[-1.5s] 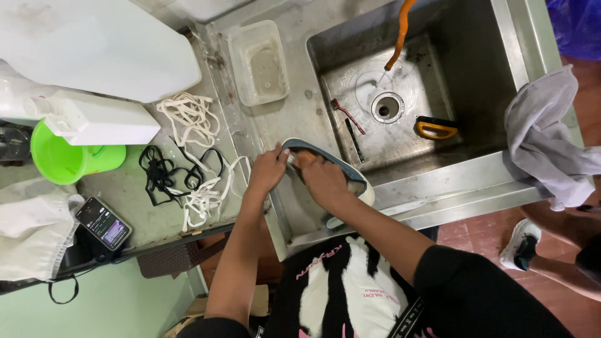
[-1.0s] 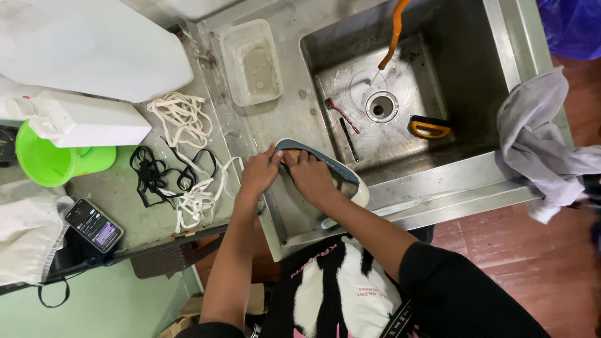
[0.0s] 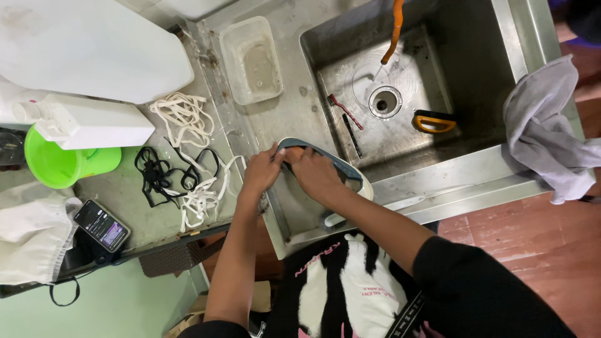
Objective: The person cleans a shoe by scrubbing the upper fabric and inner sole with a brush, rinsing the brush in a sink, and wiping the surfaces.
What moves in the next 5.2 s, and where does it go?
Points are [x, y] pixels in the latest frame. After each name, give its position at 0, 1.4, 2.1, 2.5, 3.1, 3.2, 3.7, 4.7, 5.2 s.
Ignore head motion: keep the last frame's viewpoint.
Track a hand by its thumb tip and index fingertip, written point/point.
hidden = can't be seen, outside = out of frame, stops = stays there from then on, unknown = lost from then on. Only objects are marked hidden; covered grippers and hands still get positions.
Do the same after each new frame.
blue canvas sneaker: [332, 167] [328, 166] [328, 163] [328, 164] [331, 165] [326, 164] [318, 164] [312, 177] [317, 184]
wooden scrub brush: [295, 154] [307, 173] [311, 172] [312, 174] [298, 158] [306, 171] [316, 183] [378, 173] [409, 218]
left hand: [281, 151]/[276, 148] [283, 152]/[276, 149] [283, 150]/[276, 147] [285, 153]/[277, 149] [284, 153]/[279, 149] [283, 152]/[277, 148] [283, 155]/[277, 149] [285, 178]/[259, 158] [284, 176]/[276, 168]
right hand: [302, 171]/[305, 172] [309, 176]/[311, 181] [311, 178]/[311, 180] [313, 176]/[314, 180] [306, 171]/[301, 161] [313, 179]/[312, 177] [326, 191]/[316, 183] [376, 180]/[381, 152] [393, 216]/[400, 192]

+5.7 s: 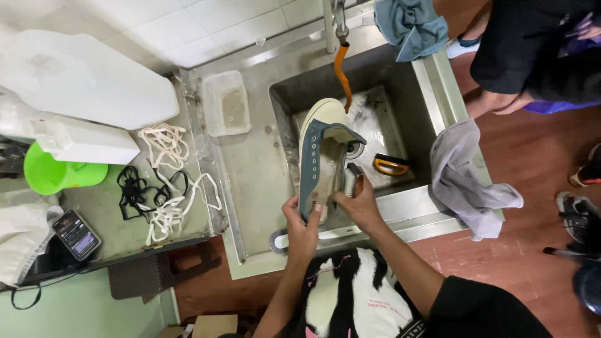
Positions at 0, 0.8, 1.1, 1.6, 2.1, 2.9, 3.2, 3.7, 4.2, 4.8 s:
blue canvas sneaker: [322, 158] [327, 179] [329, 187] [325, 186] [319, 184] [313, 189] [302, 186] [305, 185] [313, 177] [331, 176]
wooden scrub brush: [354, 181] [351, 204] [352, 171] [351, 185] [337, 210] [328, 168] [317, 173] [324, 182] [333, 172] [355, 185]
left hand: [320, 207]/[299, 199] [307, 186]/[315, 176] [322, 188]/[319, 174] [315, 184]/[316, 173] [312, 181]/[312, 171] [298, 192]/[309, 187] [293, 194]/[309, 189] [293, 196]/[312, 188] [300, 185]/[315, 177] [321, 172]/[323, 160]
right hand: [334, 197]/[345, 173] [364, 213]/[353, 204] [357, 191]/[350, 188] [356, 199]/[345, 193] [340, 216]/[333, 212] [321, 187]/[319, 171] [313, 192]/[316, 173] [325, 200]/[328, 184] [335, 192]/[330, 166] [357, 197]/[348, 194]

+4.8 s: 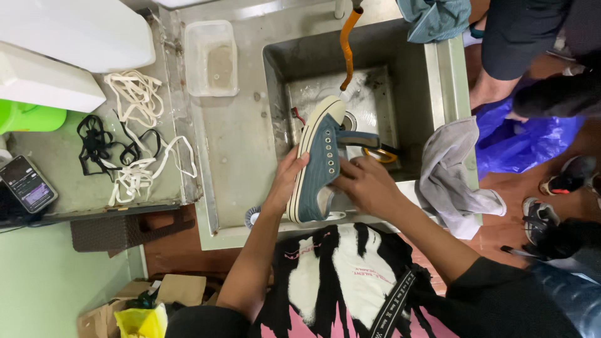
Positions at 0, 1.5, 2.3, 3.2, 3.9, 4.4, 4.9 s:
blue canvas sneaker: [317, 160] [301, 140] [305, 150] [292, 142] [282, 145] [281, 140] [325, 180]
wooden scrub brush: [341, 173] [320, 177] [322, 188] [317, 165] [373, 189] [364, 177] [397, 123]
left hand: [307, 154]/[311, 141] [286, 160]/[308, 154] [287, 173]/[314, 158] [266, 160]/[297, 178] [259, 168]/[305, 131] [249, 165]/[277, 126] [302, 173]/[319, 146]
right hand: [341, 185]/[332, 181] [320, 174]/[314, 159] [325, 169]/[322, 190] [304, 183]/[301, 172] [377, 184]/[367, 156] [344, 187]/[347, 166] [381, 158]/[393, 113]

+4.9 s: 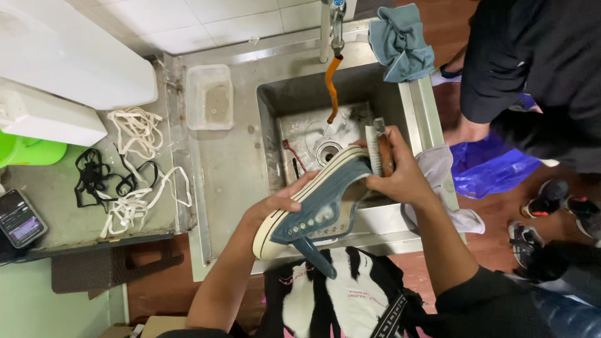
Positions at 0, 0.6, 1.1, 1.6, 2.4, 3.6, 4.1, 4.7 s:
blue canvas sneaker: [317, 205] [319, 202] [315, 200] [308, 200] [304, 189] [305, 203] [304, 204] [301, 199]
wooden scrub brush: [379, 150] [353, 168] [350, 177] [343, 203] [327, 216] [334, 207] [339, 177] [335, 182]
left hand: [295, 199]/[311, 174] [309, 202]/[313, 169] [303, 200]/[310, 171] [296, 200]/[307, 174] [287, 195]/[300, 161] [293, 198]/[305, 179] [292, 200]/[303, 180] [288, 195]/[297, 176]
right hand: [368, 181]/[376, 142] [352, 177]/[346, 167] [341, 197]/[344, 178] [341, 207]/[334, 184] [335, 219]/[325, 204] [332, 218]/[323, 203] [333, 204]/[332, 183] [325, 206]/[327, 194]

